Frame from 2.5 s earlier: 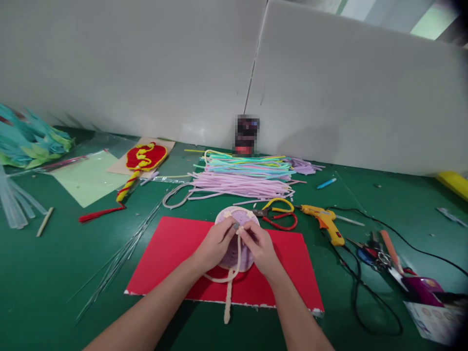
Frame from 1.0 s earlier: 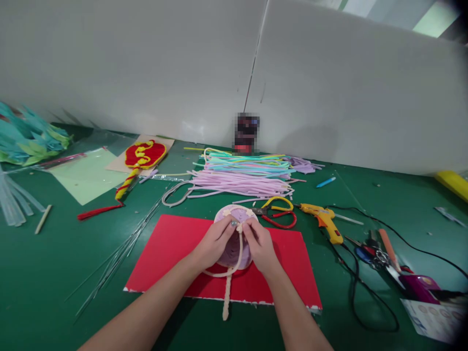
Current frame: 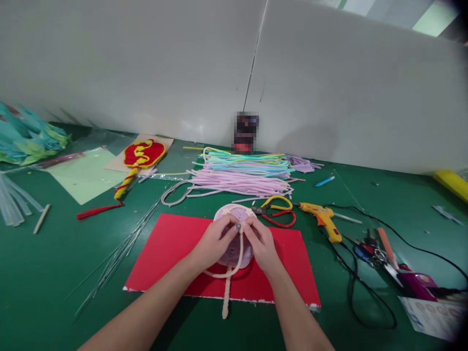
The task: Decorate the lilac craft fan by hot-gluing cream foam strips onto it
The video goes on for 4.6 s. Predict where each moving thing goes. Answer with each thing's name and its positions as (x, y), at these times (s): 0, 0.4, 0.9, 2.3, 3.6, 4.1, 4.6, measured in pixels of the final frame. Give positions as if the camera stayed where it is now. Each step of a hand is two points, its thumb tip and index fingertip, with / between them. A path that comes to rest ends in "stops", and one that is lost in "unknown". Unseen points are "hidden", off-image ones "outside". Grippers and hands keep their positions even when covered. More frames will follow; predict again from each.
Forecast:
cream foam strip: (235, 270) (235, 268) (234, 267) (234, 284) (299, 261) (295, 254) (294, 252)
left hand: (238, 226)/(241, 230) (237, 224)/(237, 228) (237, 224)/(240, 228) (233, 233)/(238, 242) (230, 292)/(240, 288) (243, 297)/(252, 288) (240, 293)/(249, 286)
right hand: (244, 224)/(244, 236) (245, 224)/(245, 233) (248, 221)/(244, 233) (244, 254)/(242, 258) (270, 295)/(263, 275) (266, 288)/(258, 270) (264, 286)/(256, 271)

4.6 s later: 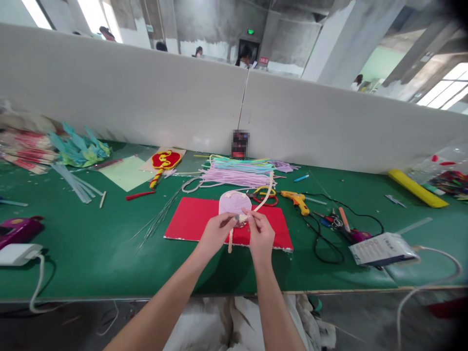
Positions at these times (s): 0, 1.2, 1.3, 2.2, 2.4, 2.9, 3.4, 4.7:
cream foam strip: (265, 198) (264, 204) (264, 205) (236, 201) (231, 199) (218, 194) (211, 199) (208, 202)
left hand: (238, 219)/(243, 219) (236, 223)/(242, 220) (233, 218)/(239, 221) (232, 219)/(233, 220) (233, 220)/(232, 219) (231, 218)/(231, 220) (233, 221)/(232, 223) (231, 224)/(232, 225)
right hand: (250, 216)/(247, 213) (248, 217)/(246, 211) (247, 218)/(246, 212) (240, 222)/(237, 221) (240, 221)/(236, 221) (239, 221)/(236, 222) (238, 223)/(235, 224) (242, 221)/(237, 225)

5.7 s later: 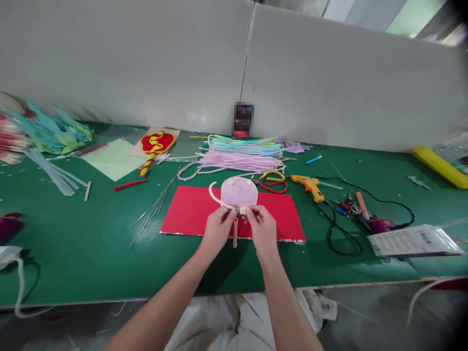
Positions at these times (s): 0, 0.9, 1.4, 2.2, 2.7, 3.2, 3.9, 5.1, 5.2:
cream foam strip: (214, 198) (210, 194) (214, 171) (220, 172) (226, 170) (228, 170) (219, 174) stops
left hand: (237, 210)/(240, 212) (241, 208)/(243, 211) (241, 188)/(240, 191) (240, 189)/(243, 189) (238, 187)/(242, 191) stops
right hand: (247, 208)/(246, 210) (248, 208)/(247, 211) (246, 184)/(246, 191) (246, 186)/(244, 193) stops

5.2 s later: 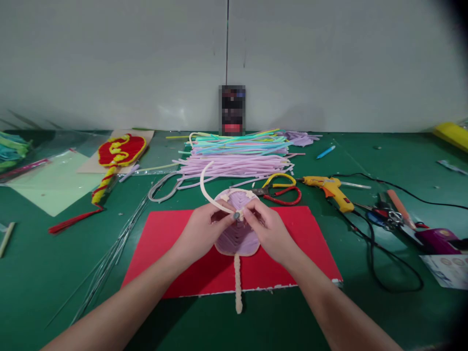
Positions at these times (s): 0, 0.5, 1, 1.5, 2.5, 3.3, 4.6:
cream foam strip: (203, 191) (201, 192) (201, 194) (205, 191) (211, 213) (232, 253) (234, 254)
left hand: (236, 215)/(240, 218) (235, 216)/(240, 219) (236, 215)/(238, 217) (238, 218)/(241, 220) (213, 190)/(212, 185) (222, 223)/(221, 222) (220, 219)/(226, 212)
right hand: (243, 210)/(243, 220) (242, 211)/(242, 220) (246, 208)/(246, 221) (242, 212)/(245, 225) (238, 235)/(250, 244) (266, 248)/(278, 253) (268, 249)/(280, 254)

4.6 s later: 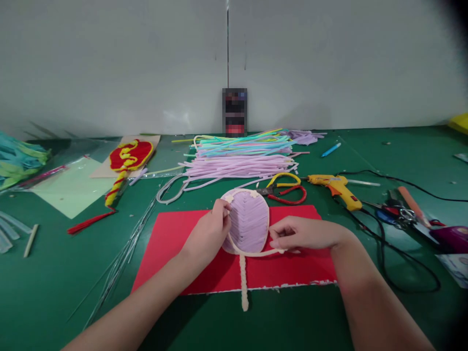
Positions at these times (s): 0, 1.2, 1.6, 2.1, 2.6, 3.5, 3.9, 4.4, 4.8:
cream foam strip: (240, 253) (242, 263) (238, 271) (240, 269) (240, 271) (243, 266) (246, 250) (249, 236) (244, 237)
left hand: (226, 219)/(231, 212) (222, 203)/(222, 208) (215, 224)/(220, 211) (217, 247)/(227, 231) (216, 242)/(230, 229) (217, 240)/(227, 225) (216, 241)/(227, 225) (225, 235)/(229, 229) (228, 200)/(234, 198)
right hand: (274, 247)/(286, 252) (274, 249)/(285, 251) (271, 259)/(283, 261) (267, 249)/(279, 255) (266, 251)/(278, 256) (266, 251)/(277, 256) (266, 218)/(272, 225) (247, 198)/(252, 200) (241, 201)/(246, 199)

